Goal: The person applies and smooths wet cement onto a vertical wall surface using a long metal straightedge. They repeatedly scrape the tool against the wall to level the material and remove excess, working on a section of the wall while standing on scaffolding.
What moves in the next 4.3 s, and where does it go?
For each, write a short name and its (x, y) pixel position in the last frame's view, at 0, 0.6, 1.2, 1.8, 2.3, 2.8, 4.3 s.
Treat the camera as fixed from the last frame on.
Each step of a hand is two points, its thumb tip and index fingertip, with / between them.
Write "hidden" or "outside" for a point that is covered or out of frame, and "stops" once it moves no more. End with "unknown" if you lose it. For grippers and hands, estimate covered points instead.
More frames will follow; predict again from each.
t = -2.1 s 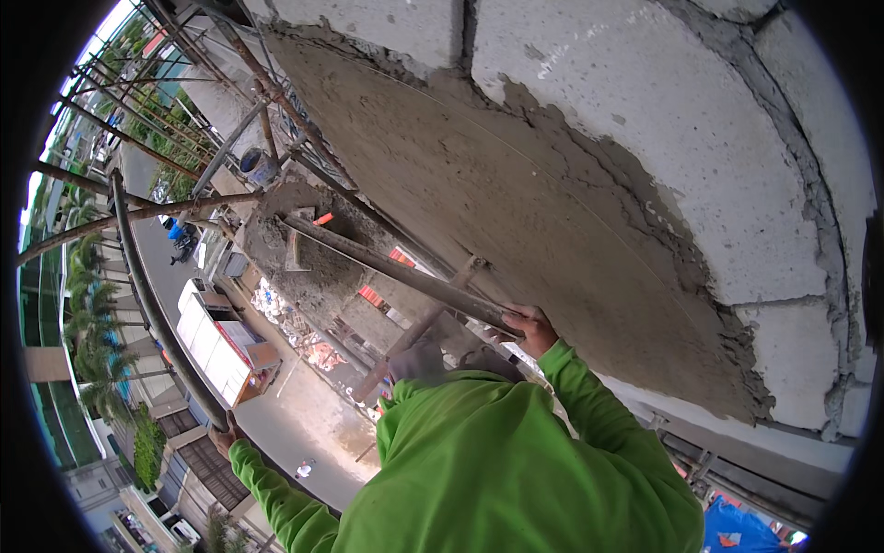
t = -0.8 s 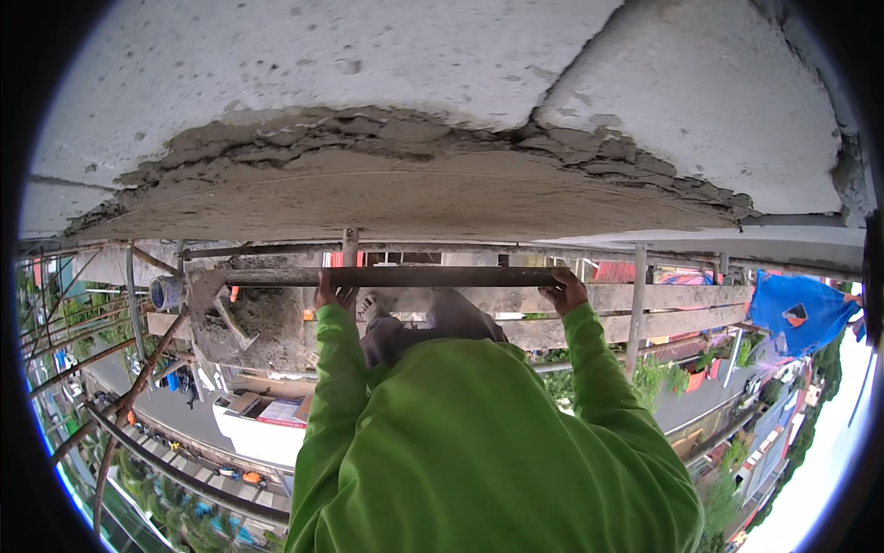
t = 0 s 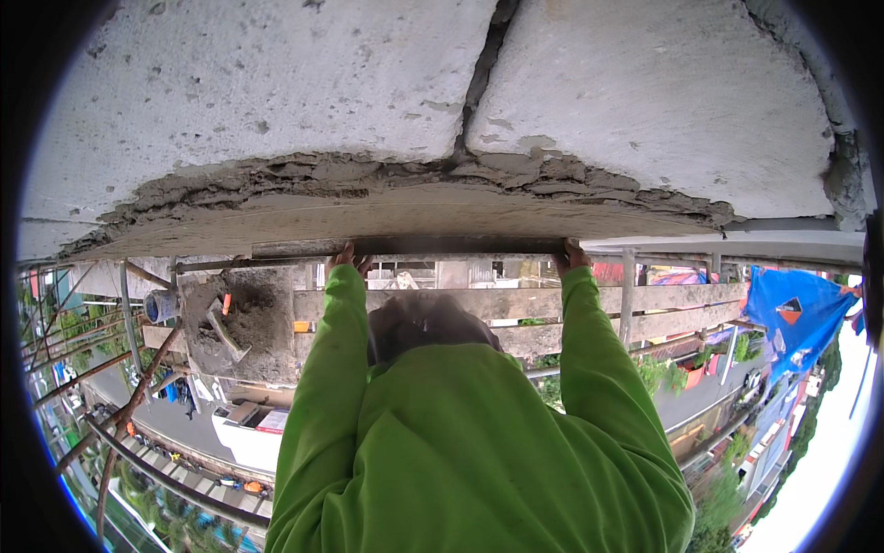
long metal straightedge: (412, 246) (445, 242) (441, 242) (446, 245) (463, 244) (470, 242) (410, 226)
left hand: (349, 244)/(348, 245) (398, 243)/(396, 247) (374, 232)/(376, 248) (362, 236)/(360, 249) (383, 244)/(381, 254) (377, 247)/(385, 252) (315, 234)/(310, 246)
right hand: (568, 241)/(566, 238) (590, 242)/(591, 240) (592, 238)/(585, 232) (583, 236)/(577, 233) (584, 242)/(586, 238) (617, 236)/(614, 232) (588, 249)/(590, 249)

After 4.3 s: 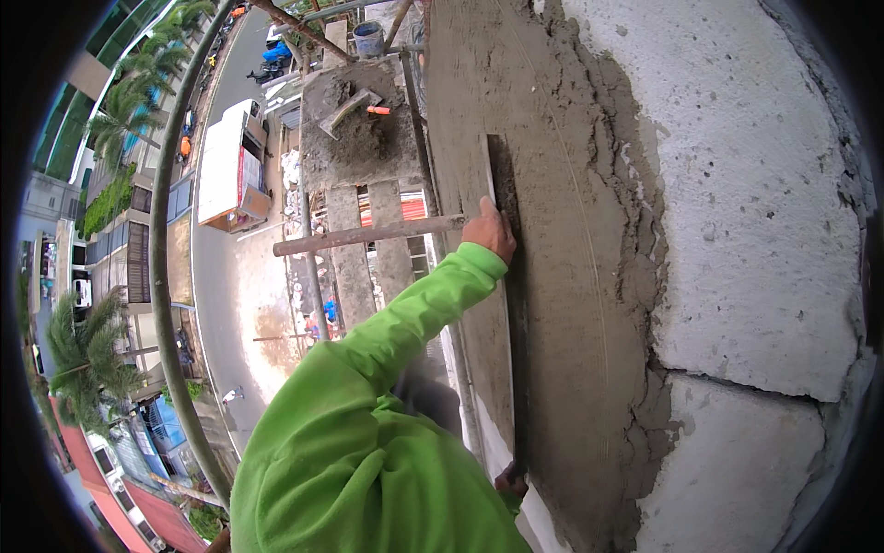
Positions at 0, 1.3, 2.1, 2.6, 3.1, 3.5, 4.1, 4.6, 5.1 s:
long metal straightedge: (512, 304) (481, 305) (481, 258) (477, 217) (488, 183) (448, 300) (404, 139) (352, 70) (371, 103)
left hand: (503, 216)/(489, 212) (467, 226)/(460, 228) (461, 160)/(454, 162) (457, 113)/(450, 113) (463, 74)/(454, 78) (408, 195)/(403, 195) (363, 125)/(378, 137) (355, 77)/(372, 87) (338, 80)/(347, 86)
right hand: (515, 468)/(513, 469) (513, 448)/(511, 444) (516, 435)/(515, 430) (519, 408)/(519, 403) (523, 382)/(523, 369) (499, 452)/(513, 446) (445, 146)/(450, 135) (357, 58)/(353, 51) (448, 143)/(461, 132)

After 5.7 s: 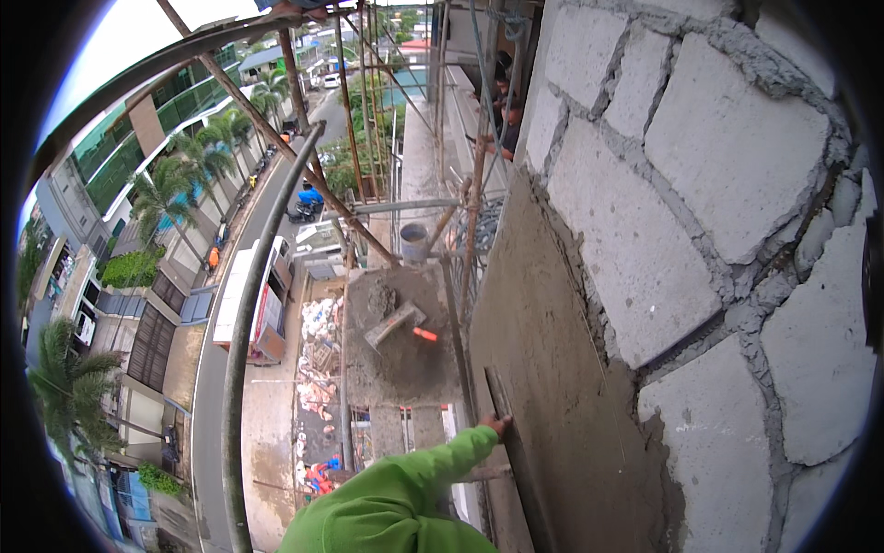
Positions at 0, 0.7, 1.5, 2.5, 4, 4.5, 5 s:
long metal straightedge: (521, 467) (543, 492) (534, 462) outside (515, 550) (518, 546) (510, 549)
left hand: (509, 415)/(496, 415) (544, 419)/(530, 415) (542, 370)/(528, 364) (510, 482)/(505, 484) (515, 491)/(511, 492) (512, 468)/(507, 471) (511, 485)/(508, 488)
right hand: outside outside (536, 548)/(534, 540) outside outside outside outside

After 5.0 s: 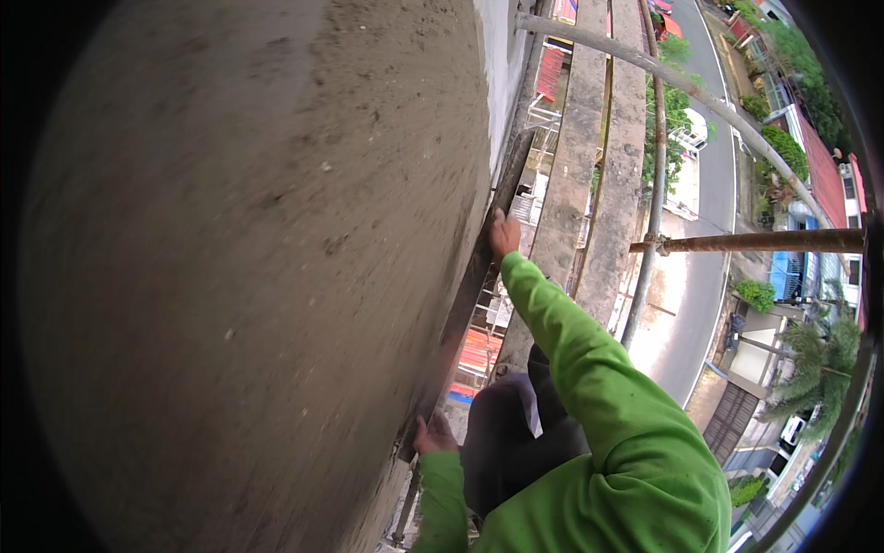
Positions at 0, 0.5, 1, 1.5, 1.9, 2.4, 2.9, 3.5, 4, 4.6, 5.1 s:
long metal straightedge: (467, 297) (477, 220) (469, 250) (452, 273) (434, 313) (421, 369) (407, 487) (437, 498) (445, 527) outside outside
left hand: (417, 419)/(423, 412) (441, 335)/(451, 327) (422, 380)/(433, 372) (405, 423)/(416, 416) (389, 472)/(393, 463) (365, 524)/(367, 517) outside/(387, 551) outside outside outside outside
right hand: (498, 210)/(502, 218) (498, 131)/(502, 142) (488, 163)/(492, 171) (475, 191)/(480, 194) (462, 233)/(468, 228) (451, 291)/(453, 290) (451, 467)/(429, 438) (443, 431)/(439, 440) (440, 517)/(441, 510) outside outside

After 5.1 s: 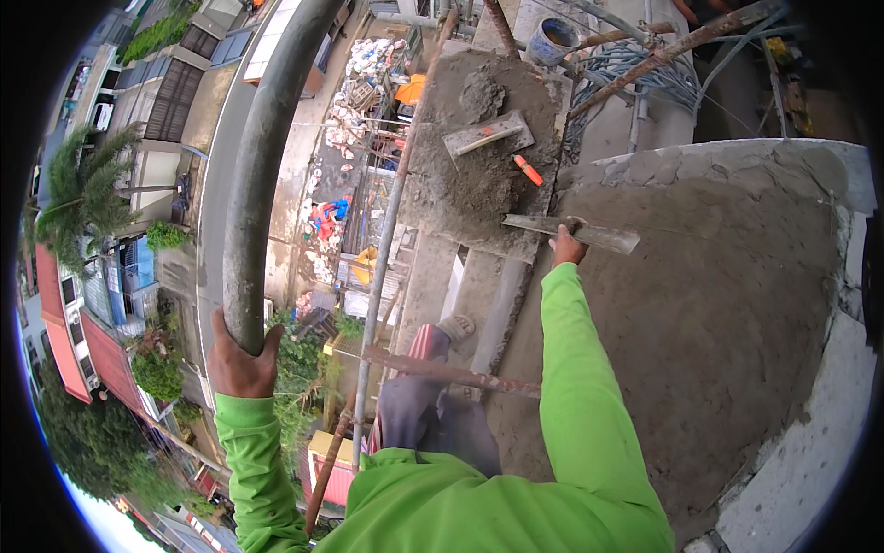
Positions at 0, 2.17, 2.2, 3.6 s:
long metal straightedge: (569, 231) outside outside (490, 538)
left hand: (274, 328)/(227, 303) (269, 445)/(229, 427) (269, 444)/(227, 426) (290, 497)/(261, 491)
right hand: (572, 228)/(575, 219) outside outside (492, 538)/(491, 536)

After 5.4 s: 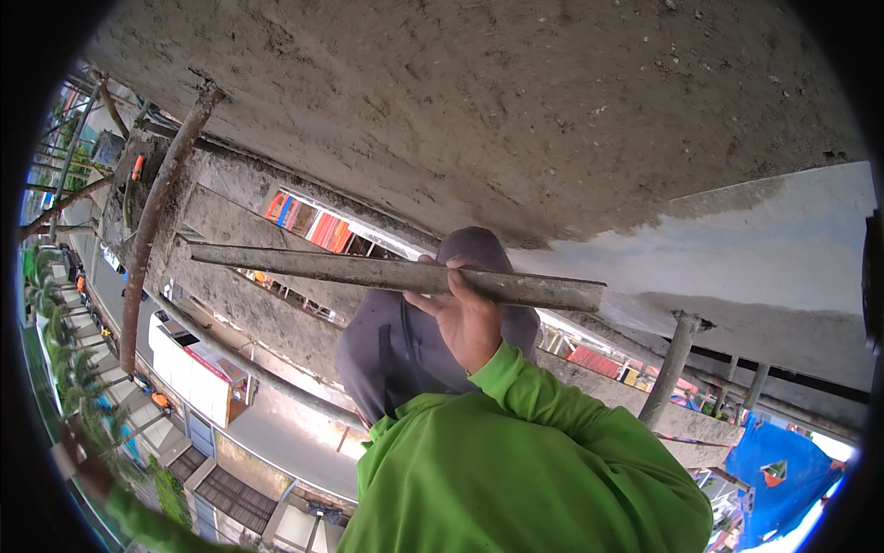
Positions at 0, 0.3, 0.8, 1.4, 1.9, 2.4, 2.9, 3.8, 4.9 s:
long metal straightedge: (394, 274) (416, 291) (394, 299) (410, 266) (393, 273) (399, 275) (419, 227) (438, 214) (421, 173)
left hand: (107, 404)/(94, 385) (285, 282)/(308, 265) (297, 239)/(307, 234) (325, 174)/(329, 177) (327, 212)/(333, 211) (363, 247)/(353, 254) (396, 204)/(383, 208) (373, 182)/(359, 188) (355, 137)/(347, 143)
right hand: (458, 274)/(455, 265) (462, 289)/(456, 277) (673, 349)/(695, 344) (664, 353)/(686, 355) (665, 354)/(687, 356) (667, 353)/(691, 353) (623, 333)/(638, 328) (578, 274)/(572, 269) (597, 268)/(590, 262)

